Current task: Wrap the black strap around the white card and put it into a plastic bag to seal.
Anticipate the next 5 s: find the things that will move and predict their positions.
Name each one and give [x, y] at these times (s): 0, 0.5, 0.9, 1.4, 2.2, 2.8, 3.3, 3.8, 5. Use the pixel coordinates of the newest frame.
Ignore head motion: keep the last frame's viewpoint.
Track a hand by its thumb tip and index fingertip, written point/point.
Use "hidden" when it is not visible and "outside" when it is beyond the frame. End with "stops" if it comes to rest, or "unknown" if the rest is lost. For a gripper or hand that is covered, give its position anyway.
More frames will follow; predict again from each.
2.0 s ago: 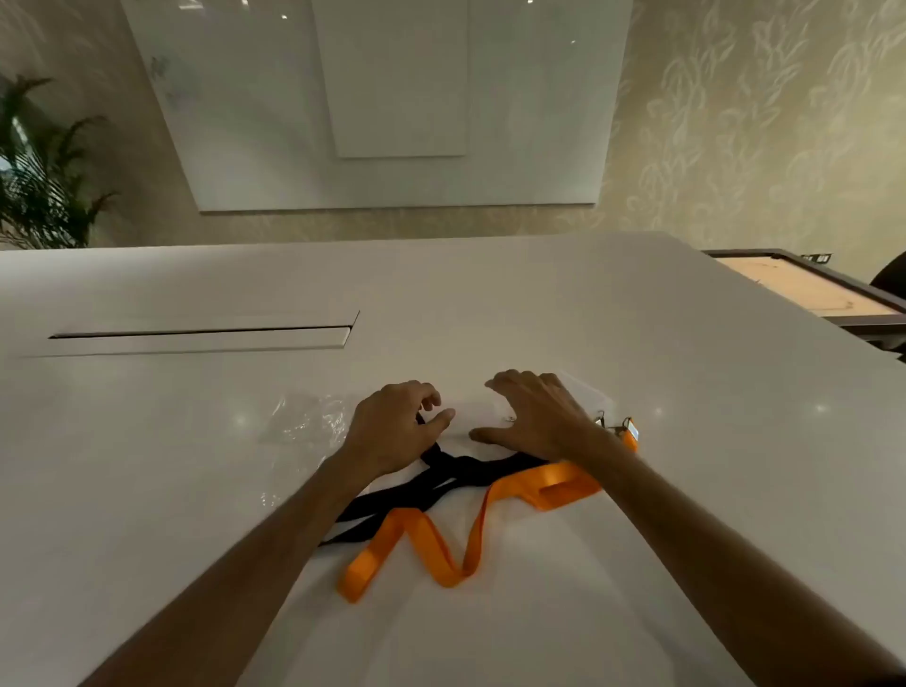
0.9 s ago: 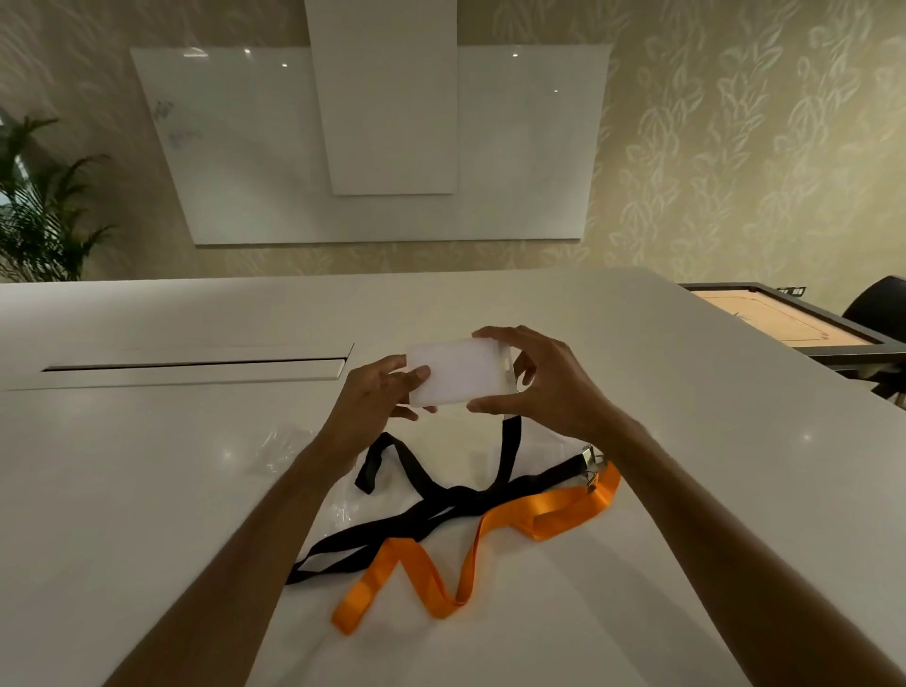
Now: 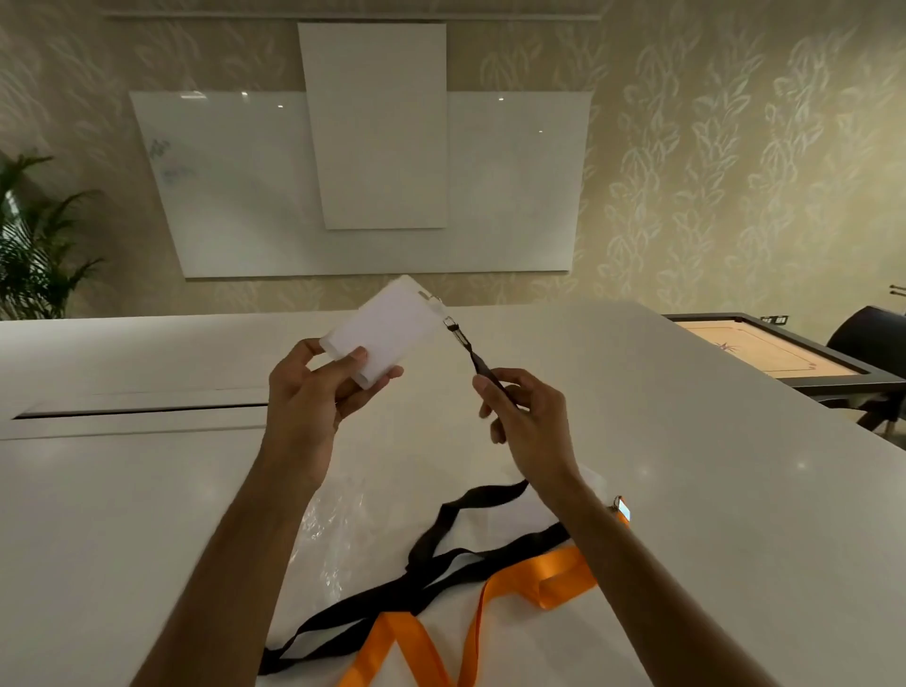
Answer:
white card holder with black strap: [385, 330] [402, 340] [427, 367] [469, 447] [482, 435] [486, 432] [465, 401] [439, 366] [435, 360]
left hand: [361, 350]/[354, 339] [384, 361]/[358, 347] [408, 379]/[392, 363] [449, 456]/[445, 435] [462, 437]/[461, 347] [461, 447]/[476, 384] [432, 427]/[449, 356] [420, 398]/[420, 327] [414, 387]/[412, 320]
right hand: [480, 378]/[482, 379] [417, 422]/[400, 424] [449, 399]/[424, 391] [496, 383]/[474, 400] [485, 333]/[469, 357] [499, 356]/[494, 356] [504, 391]/[484, 399] [452, 445]/[433, 396] [468, 420]/[434, 411]

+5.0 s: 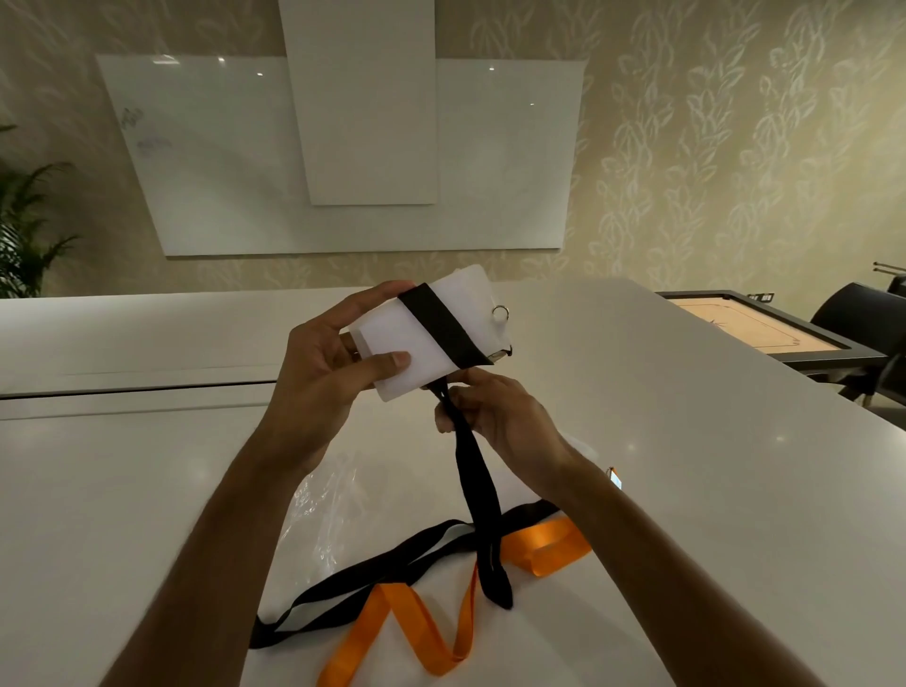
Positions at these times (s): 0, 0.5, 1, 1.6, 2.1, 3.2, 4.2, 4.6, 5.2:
white card holder with black strap: [429, 331] [427, 327] [409, 340] [471, 429] [471, 398] [397, 339] [419, 376] [419, 386] [422, 384]
left hand: [408, 358]/[405, 289] [412, 350]/[401, 277] [397, 357]/[378, 325] [447, 427]/[459, 408] [443, 403]/[450, 366] [379, 349]/[370, 338] [400, 367]/[376, 381] [413, 360]/[409, 322] [411, 357]/[417, 331]
right hand: [464, 393]/[428, 384] [439, 388]/[424, 383] [443, 391]/[457, 431] [484, 329]/[503, 339] [469, 365]/[485, 400] [458, 373]/[453, 372] [458, 358]/[460, 335] [461, 369]/[442, 347] [455, 357]/[461, 344]

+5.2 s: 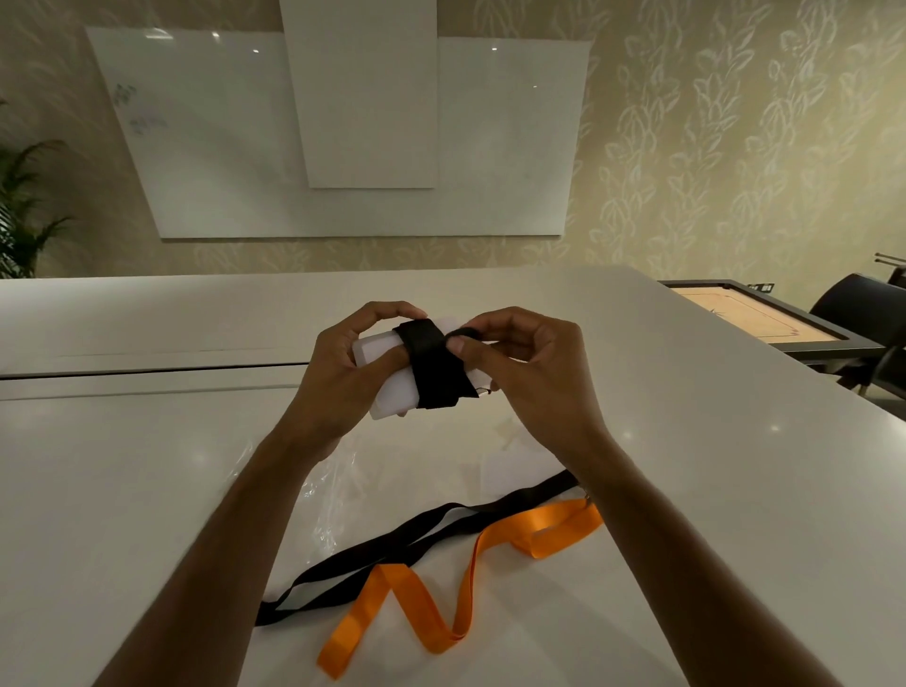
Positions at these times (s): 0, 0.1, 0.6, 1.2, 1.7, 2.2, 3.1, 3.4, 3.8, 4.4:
white card holder with black strap: [423, 367] [423, 367] [426, 372] [429, 375] [427, 373] [431, 374] [433, 371] [425, 371] [430, 369] [437, 379]
left hand: [412, 339]/[418, 313] [412, 341]/[417, 314] [420, 352]/[430, 322] [423, 355]/[434, 331] [417, 351]/[426, 317] [433, 352]/[439, 325] [432, 349]/[437, 323] [418, 344]/[427, 325] [430, 345]/[437, 317] [430, 351]/[437, 336]
right hand: [457, 339]/[464, 327] [463, 337]/[473, 321] [461, 348]/[455, 334] [460, 347]/[450, 344] [466, 340]/[457, 332] [464, 348]/[459, 342] [469, 344]/[459, 329] [469, 343]/[450, 329] [463, 344]/[473, 311] [463, 354]/[464, 333]

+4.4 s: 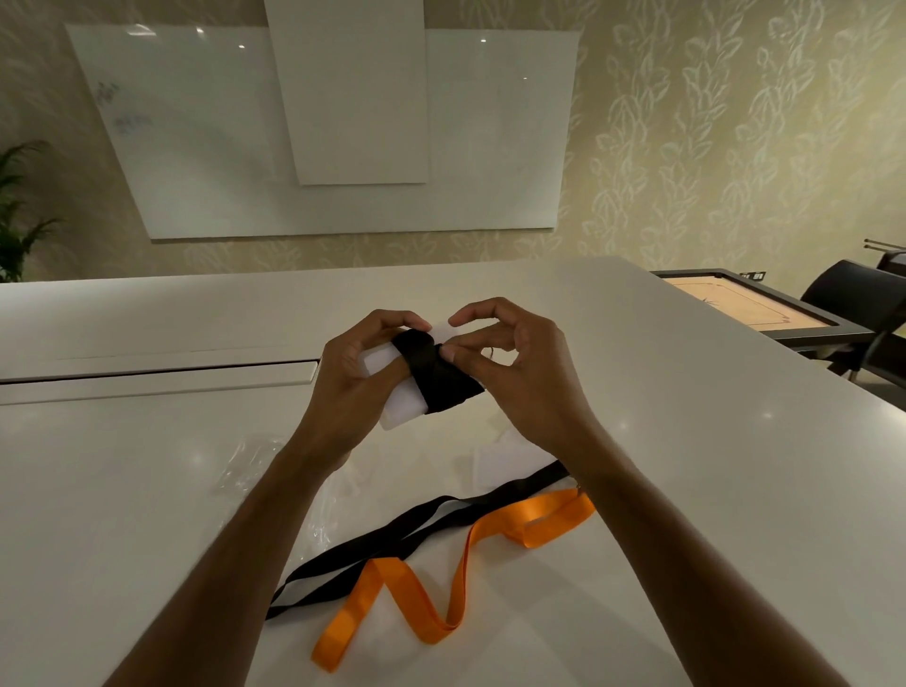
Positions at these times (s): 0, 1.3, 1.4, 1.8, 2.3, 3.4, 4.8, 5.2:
white card holder with black strap: [425, 373] [421, 360] [421, 365] [423, 382] [431, 470] [449, 608] stops
clear plastic zip bag: [331, 500] [331, 500] [331, 500] [331, 500] [331, 500] [303, 491] [320, 462] [357, 474]
left hand: [417, 345]/[423, 330] [400, 341]/[420, 320] [403, 345]/[423, 323] [394, 363]/[411, 338] [393, 448]/[405, 426] [312, 482]/[289, 460] [332, 452]/[317, 461] [366, 468]/[354, 486]
right hand: [449, 347]/[451, 326] [440, 353]/[429, 363] [441, 361]/[432, 376] [418, 398]/[442, 334] [431, 515]/[435, 428] [444, 660]/[445, 559] [356, 456]/[378, 440] [389, 452]/[405, 440]

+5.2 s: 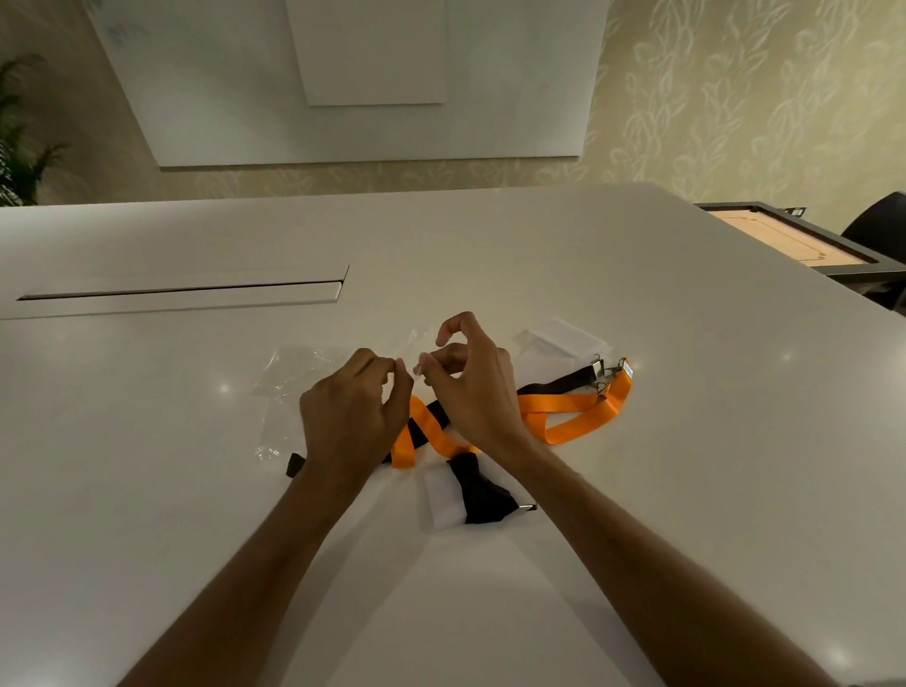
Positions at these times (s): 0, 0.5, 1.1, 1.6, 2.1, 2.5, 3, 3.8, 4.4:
white card holder with black strap: [476, 490] [476, 490] [476, 490] [476, 490] [476, 490] [478, 490] [494, 435] [499, 405] [487, 422]
clear plastic zip bag: [395, 365] [409, 370] [413, 385] [409, 383] [407, 387] [415, 390] [414, 392] [436, 410] [443, 425]
left hand: [401, 365]/[389, 383] [419, 373]/[403, 398] [445, 419]/[410, 330] [429, 412]/[409, 331] [431, 417]/[403, 335] [433, 426]/[413, 345] [428, 417]/[413, 350] [455, 448]/[433, 370] [467, 467]/[449, 382]
right hand: [421, 353]/[437, 341] [433, 358]/[429, 358] [437, 390]/[415, 390] [422, 382]/[419, 369] [471, 471]/[473, 418] [483, 529]/[469, 450] [502, 480]/[485, 398] [495, 450]/[507, 365] [485, 423]/[489, 379]

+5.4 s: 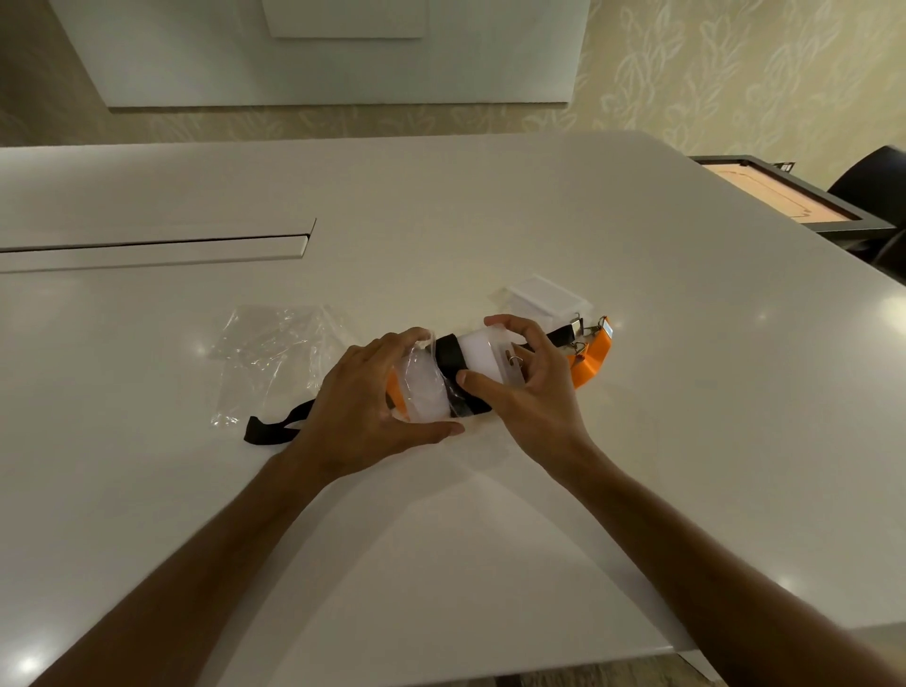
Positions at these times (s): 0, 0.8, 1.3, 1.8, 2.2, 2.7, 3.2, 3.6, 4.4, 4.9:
white card holder with black strap: [459, 374] [457, 378] [459, 392] [452, 396] [437, 371] [416, 397] [396, 386] [393, 390] [418, 388] [435, 394]
clear plastic zip bag: [415, 385] [399, 422] [404, 415] [405, 416] [407, 402] [402, 408] [391, 394] [389, 395] [412, 388] [431, 394]
left hand: [461, 430]/[431, 334] [432, 384]/[432, 354] [427, 380]/[439, 362] [420, 382]/[439, 360] [399, 346]/[414, 335] [409, 344]/[423, 346] [387, 323]/[408, 331] [382, 332]/[401, 338] [431, 362]/[417, 354] [442, 382]/[451, 378]
right hand: [459, 373]/[489, 323] [455, 371]/[467, 353] [448, 384]/[460, 367] [440, 397]/[453, 386] [482, 343]/[479, 344] [453, 377]/[451, 374] [454, 378]/[445, 353] [450, 386]/[451, 353] [456, 368]/[477, 338] [458, 365]/[479, 342]

